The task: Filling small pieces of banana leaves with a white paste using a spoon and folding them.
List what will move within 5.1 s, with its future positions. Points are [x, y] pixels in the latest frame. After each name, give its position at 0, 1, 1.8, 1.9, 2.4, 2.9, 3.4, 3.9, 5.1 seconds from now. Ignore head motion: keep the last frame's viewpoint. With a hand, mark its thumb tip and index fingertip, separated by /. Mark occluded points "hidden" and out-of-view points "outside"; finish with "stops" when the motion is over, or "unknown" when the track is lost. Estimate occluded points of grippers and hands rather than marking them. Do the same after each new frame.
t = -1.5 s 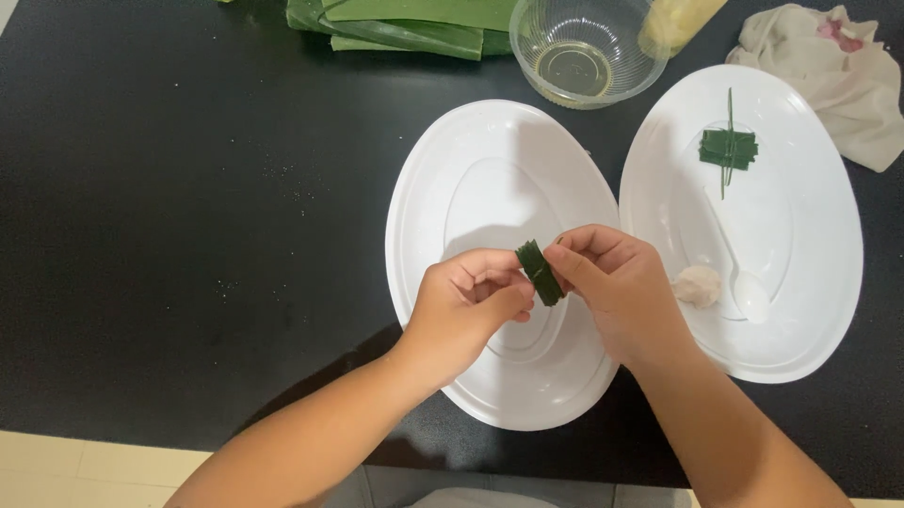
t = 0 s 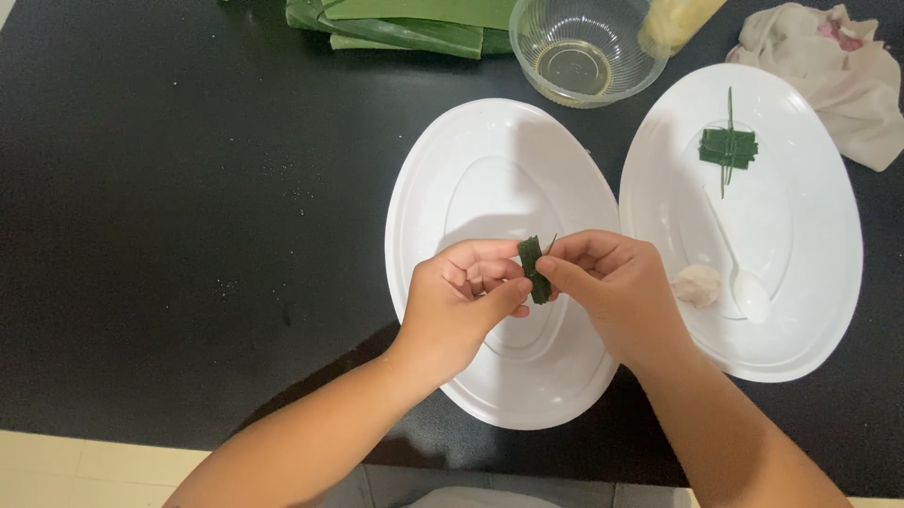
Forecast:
right hand: [540, 263]/[542, 264] [534, 265]/[536, 274] [542, 256]/[538, 266] [546, 252]/[543, 262] [546, 251]/[540, 265] [552, 250]/[544, 259] [558, 247]/[548, 257] [559, 242]/[549, 258] [544, 254]/[541, 263]

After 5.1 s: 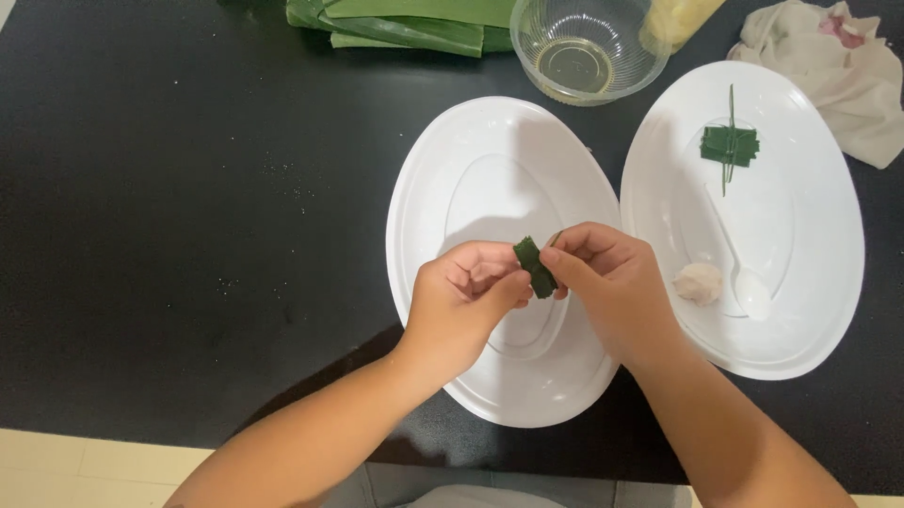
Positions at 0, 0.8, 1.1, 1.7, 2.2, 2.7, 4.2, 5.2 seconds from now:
folded, tied banana leaf parcel: [534, 267] [749, 143] [737, 141] stops
small square banana leaf piece: hidden outside outside outside outside outside [507, 235] [506, 246]
white plastic spoon: [734, 261] [734, 261] [734, 261] [734, 261] hidden hidden [736, 248] outside
left hand: [536, 277]/[531, 256] [521, 276]/[536, 264] [518, 276]/[535, 265] [510, 262]/[527, 257] [494, 252]/[508, 249] [502, 255]/[517, 253] [467, 242]/[493, 213] [466, 240]/[497, 223]
right hand: [546, 252]/[543, 261] [797, 146]/[774, 127] [757, 128]/[766, 125] [676, 39]/[686, 52] outside outside [711, 254]/[749, 275] outside

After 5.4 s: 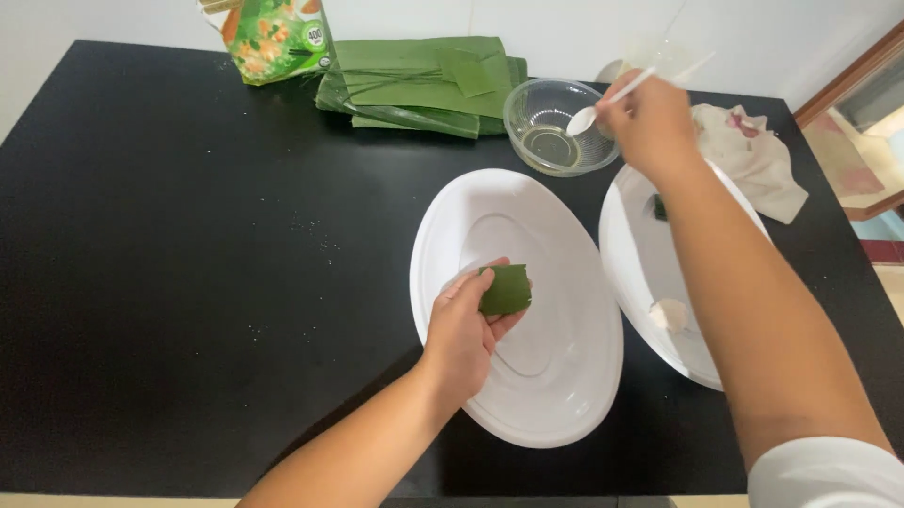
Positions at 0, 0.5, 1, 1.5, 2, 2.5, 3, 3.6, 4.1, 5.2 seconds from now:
white plastic spoon: [612, 100] [585, 112] [658, 172] [572, 301] [575, 301] [593, 291] [581, 307] [587, 296] [589, 291] [597, 300]
right hand: [609, 107]/[605, 108] [584, 117]/[583, 121] [650, 166]/[645, 177] [552, 294]/[556, 291] [551, 293]/[556, 295] [567, 288]/[571, 289] [556, 298]/[560, 301] [570, 292]/[573, 288] [573, 286]/[573, 285] [578, 293]/[577, 291]

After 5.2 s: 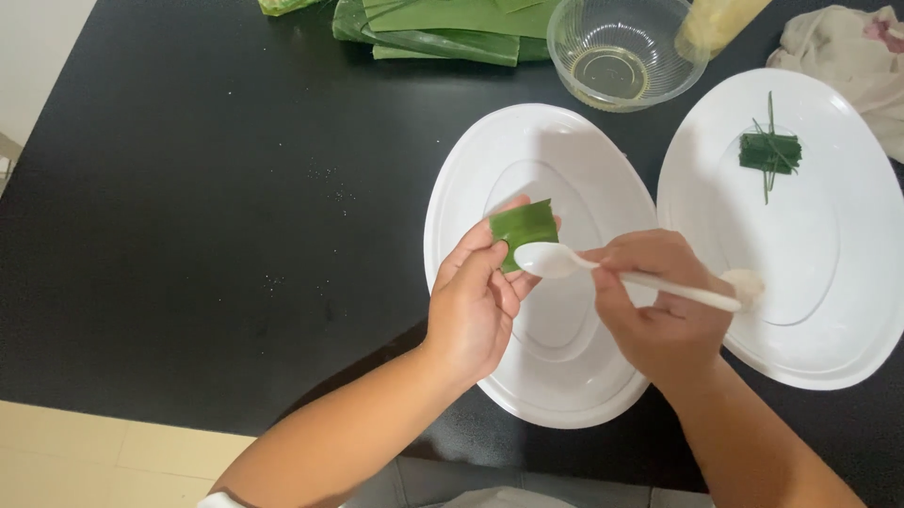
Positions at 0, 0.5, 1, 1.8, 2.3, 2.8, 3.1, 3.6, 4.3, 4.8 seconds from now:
small square banana leaf piece: [524, 233] [521, 235] [524, 238] [550, 258] [553, 261] [538, 253] [540, 252] [548, 258] [546, 255] [524, 239]
white plastic spoon: [626, 275] [633, 269] [674, 260] [633, 265] [629, 272] [646, 256] [655, 254] [628, 259] [655, 247] [667, 260]
left hand: [498, 252]/[524, 204] [496, 253]/[520, 202] [500, 251]/[524, 205] [531, 274]/[560, 227] [537, 283]/[562, 226] [529, 276]/[545, 215] [531, 274]/[548, 214] [534, 281]/[560, 226] [534, 282]/[558, 227] [498, 228]/[531, 206]
right hand: [607, 263]/[604, 260] [609, 260]/[609, 262] [648, 246]/[647, 253] [610, 252]/[614, 260] [608, 256]/[616, 267] [624, 245]/[629, 252] [633, 242]/[636, 246] [611, 251]/[614, 252] [638, 242]/[643, 241] [639, 245]/[655, 258]

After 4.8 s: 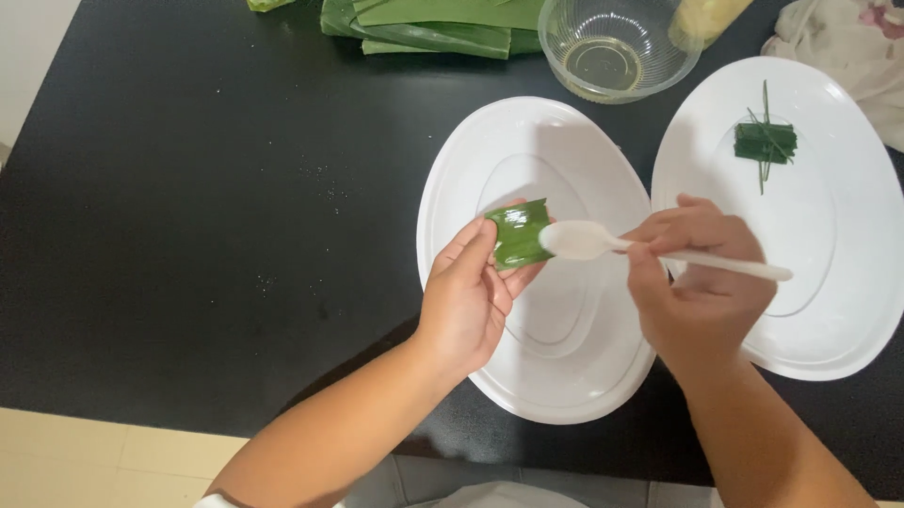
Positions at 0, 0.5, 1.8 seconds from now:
white plastic spoon: [662, 254] [622, 275] [637, 249]
right hand: [634, 239]/[650, 252] [593, 266]/[613, 280] [625, 236]/[628, 251]

